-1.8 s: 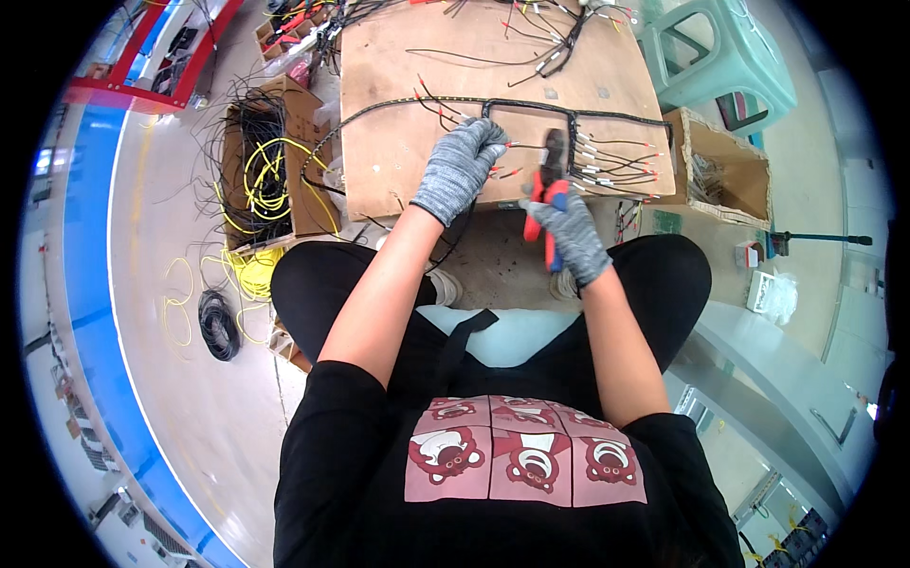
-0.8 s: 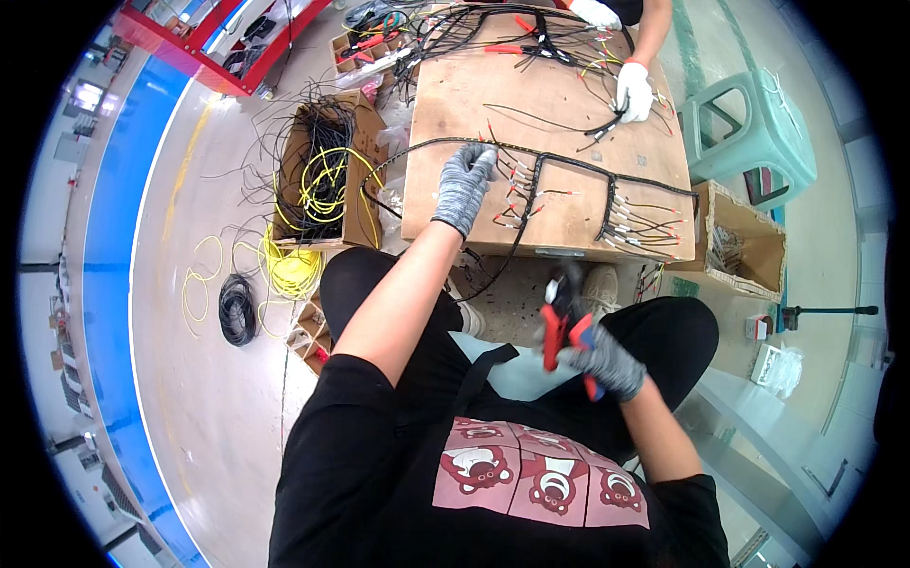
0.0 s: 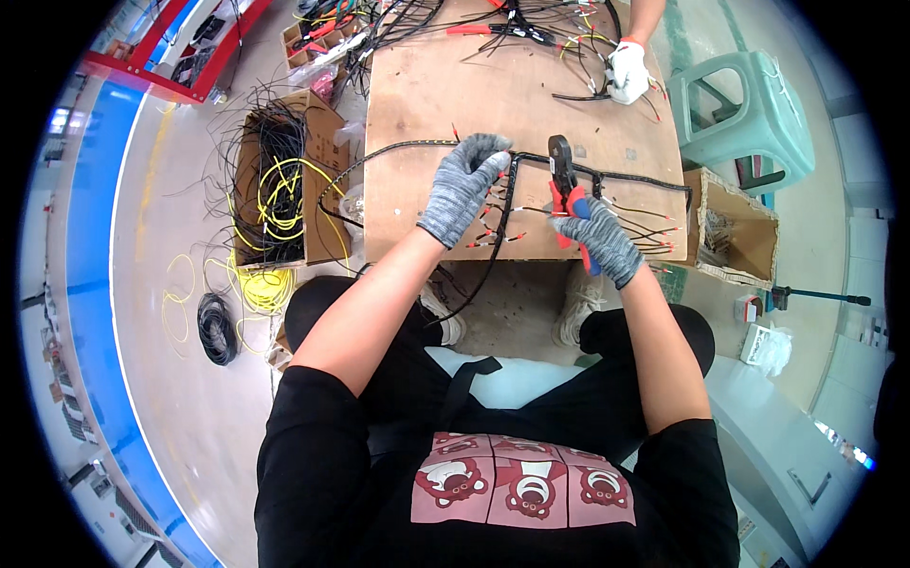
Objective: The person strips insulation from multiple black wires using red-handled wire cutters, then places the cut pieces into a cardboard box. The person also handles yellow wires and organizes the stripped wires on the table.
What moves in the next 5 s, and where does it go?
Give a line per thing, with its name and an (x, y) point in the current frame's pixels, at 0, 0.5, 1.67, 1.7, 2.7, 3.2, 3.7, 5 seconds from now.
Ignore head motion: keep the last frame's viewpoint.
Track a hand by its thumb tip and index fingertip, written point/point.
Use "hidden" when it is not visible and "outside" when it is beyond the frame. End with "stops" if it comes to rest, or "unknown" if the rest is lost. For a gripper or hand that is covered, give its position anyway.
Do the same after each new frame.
black wrapped wire harness with red terminals and yellow tail: (515, 156) (515, 156) (512, 156) (512, 157) (520, 157) (520, 155) (516, 154) (536, 151)
left hand: (503, 155)/(504, 150) (531, 166)/(529, 161) (532, 167)/(521, 161) (532, 167)/(521, 160) (523, 165)/(512, 160) (460, 147)/(462, 142) (482, 139)/(488, 129) (512, 157)/(516, 155)
right hand: (556, 224)/(558, 207) (548, 229)/(550, 215) (550, 236)/(559, 209) (550, 234)/(560, 209) (543, 223)/(553, 203) (560, 212)/(561, 199) (560, 215)/(563, 202) (560, 221)/(575, 183)

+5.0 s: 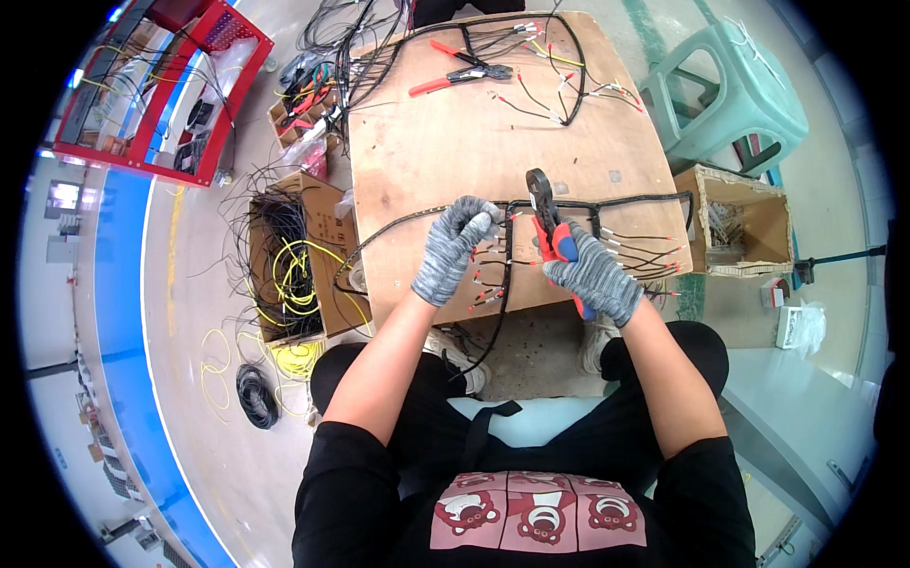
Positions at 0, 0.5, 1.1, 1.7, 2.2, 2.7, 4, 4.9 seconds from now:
red and blue handled crimping pliers: (550, 227) (554, 226) (550, 235) (550, 243) (549, 234) (576, 206) (580, 256) (327, 443)
black wrapped wire harness with red terminals and yellow tail: (509, 206) (510, 211) (510, 216) (509, 212) (512, 212) (512, 211) (495, 195) (495, 195)
left hand: (487, 217)/(493, 213) (505, 196)/(510, 194) (520, 208)/(514, 204) (521, 215)/(514, 208) (519, 213)/(510, 208) (484, 211)/(486, 203) (406, 307)/(394, 286) (346, 443)/(345, 439)
right hand: (547, 269)/(560, 223) (549, 261)/(554, 229) (553, 273)/(559, 233) (553, 281)/(557, 250) (545, 269)/(555, 242) (562, 238)/(558, 213) (583, 298)/(556, 233) (530, 386)/(519, 354)

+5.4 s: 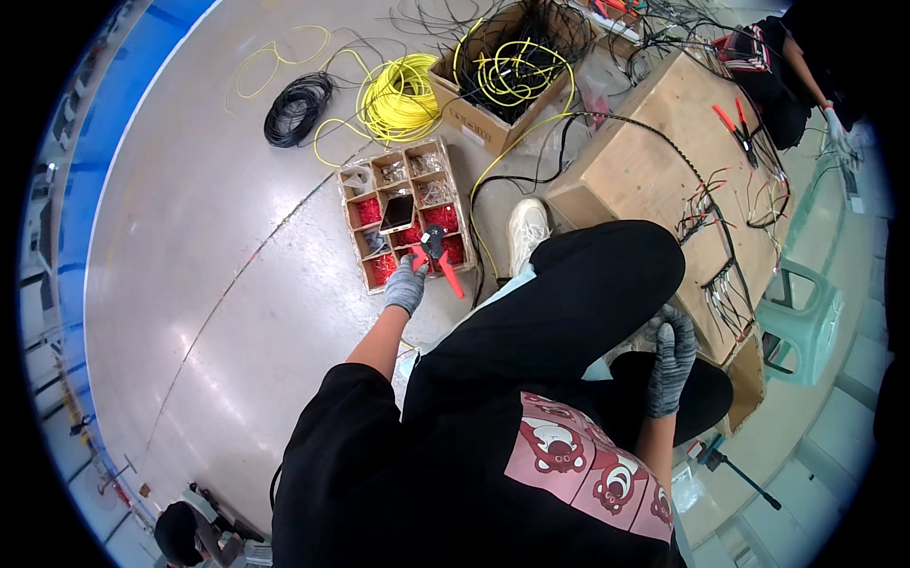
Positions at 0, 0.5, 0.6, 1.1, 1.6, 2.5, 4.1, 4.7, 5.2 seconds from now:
black wrapped wire harness with red terminals and yellow tail: (715, 212) (715, 212) (715, 212) (715, 212) (717, 208) (720, 194) (751, 251) (726, 231) (721, 226)
left hand: (424, 267)/(410, 258) (406, 265)/(395, 247) (414, 262)/(405, 242) (558, 130)/(556, 102) (586, 124)/(578, 112) (672, 228)/(673, 233) unknown
right hand: (665, 326)/(664, 311) (658, 321)/(656, 311) (653, 321)/(652, 312) (725, 328)/(725, 322) (703, 311)/(704, 304) (775, 148)/(763, 142) (629, 117)/(607, 115) (630, 111)/(620, 102) (662, 91)/(658, 80)

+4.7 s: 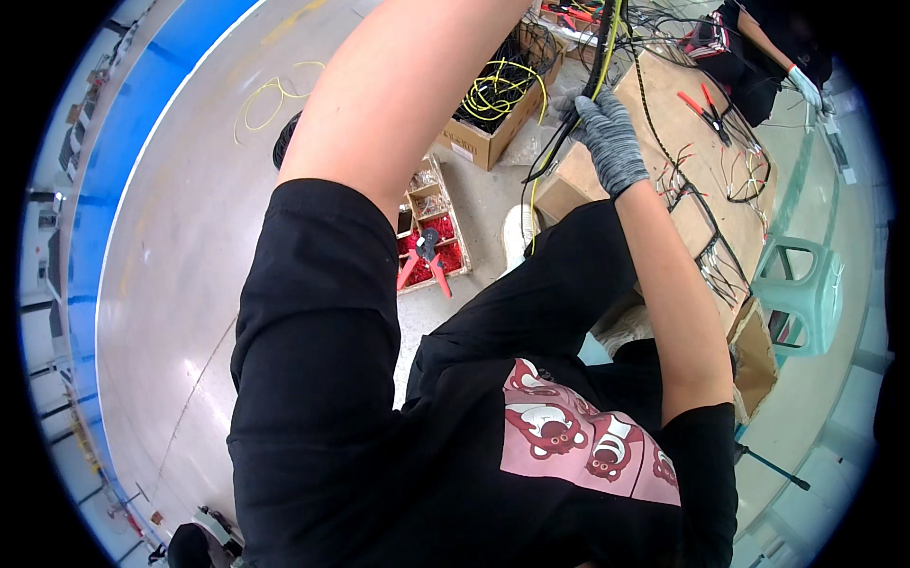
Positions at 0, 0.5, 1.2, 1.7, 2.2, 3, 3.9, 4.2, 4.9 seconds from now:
black wrapped wire harness with red terminals and yellow tail: (685, 185) (688, 190) (688, 180) (736, 201) (740, 209) (774, 232) (715, 209) (702, 200) (693, 207)
right hand: (581, 99)/(572, 93) (609, 78)/(605, 69) (579, 96)/(576, 89) (684, 222)/(684, 214) (740, 270)/(737, 263) (739, 238)/(739, 235) (724, 238)/(725, 237) (723, 240)/(723, 240) (743, 275)/(740, 275)

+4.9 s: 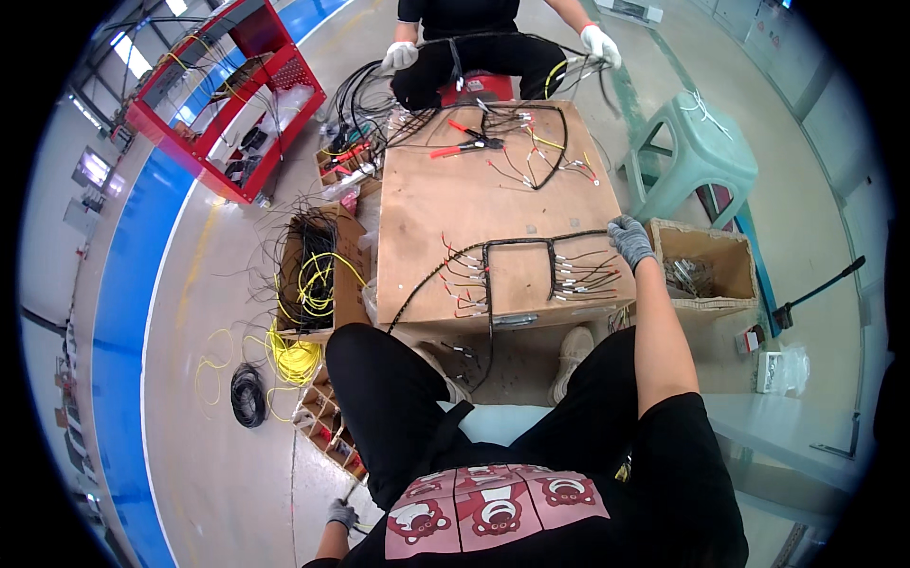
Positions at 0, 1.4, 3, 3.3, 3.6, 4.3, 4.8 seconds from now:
left hand: (354, 510)/(347, 506) (415, 262)/(414, 253) (418, 244)/(419, 238) (419, 246)/(420, 240) (427, 247)/(427, 241) (551, 195)/(545, 186) (548, 205)/(541, 204)
right hand: (607, 224)/(607, 225) (615, 210)/(610, 209) (608, 198)/(603, 201) (608, 202)/(604, 204) (604, 201)/(601, 205) (590, 190)/(584, 192) (589, 194)/(581, 194)

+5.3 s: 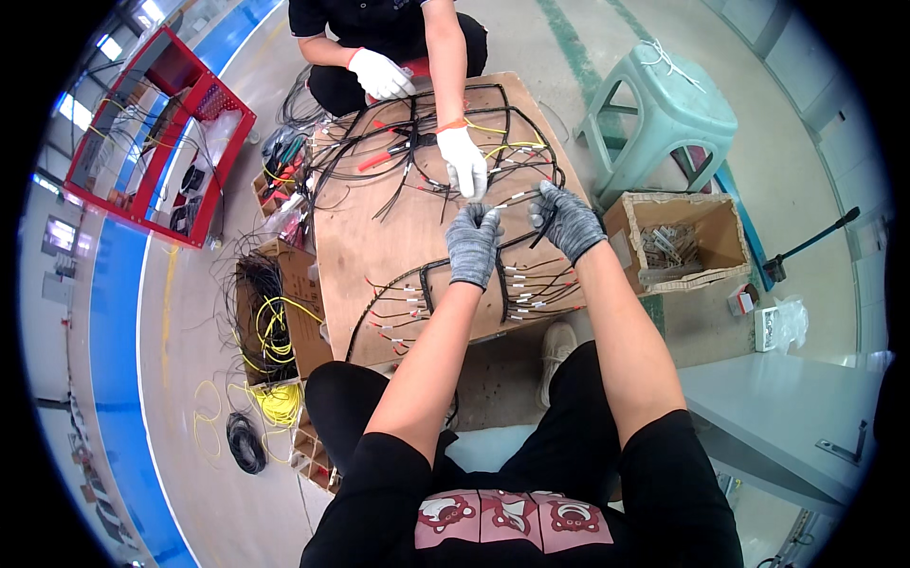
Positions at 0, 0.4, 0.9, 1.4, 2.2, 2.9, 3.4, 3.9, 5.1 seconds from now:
left hand: (493, 212)/(491, 213) (492, 214)/(493, 214) (490, 214)/(495, 214) (503, 215)/(498, 213) (503, 226)/(498, 221) (514, 215)/(505, 215) (530, 215)/(518, 215) (505, 246)/(495, 222) (498, 281)/(503, 257)
right hand: (545, 185)/(540, 189) (545, 188)/(542, 194) (548, 188)/(545, 193) (546, 190)/(543, 195) (557, 190)/(550, 193) (557, 187)/(551, 184) (557, 183)/(552, 181) (559, 181)/(548, 179) (564, 194)/(557, 193)

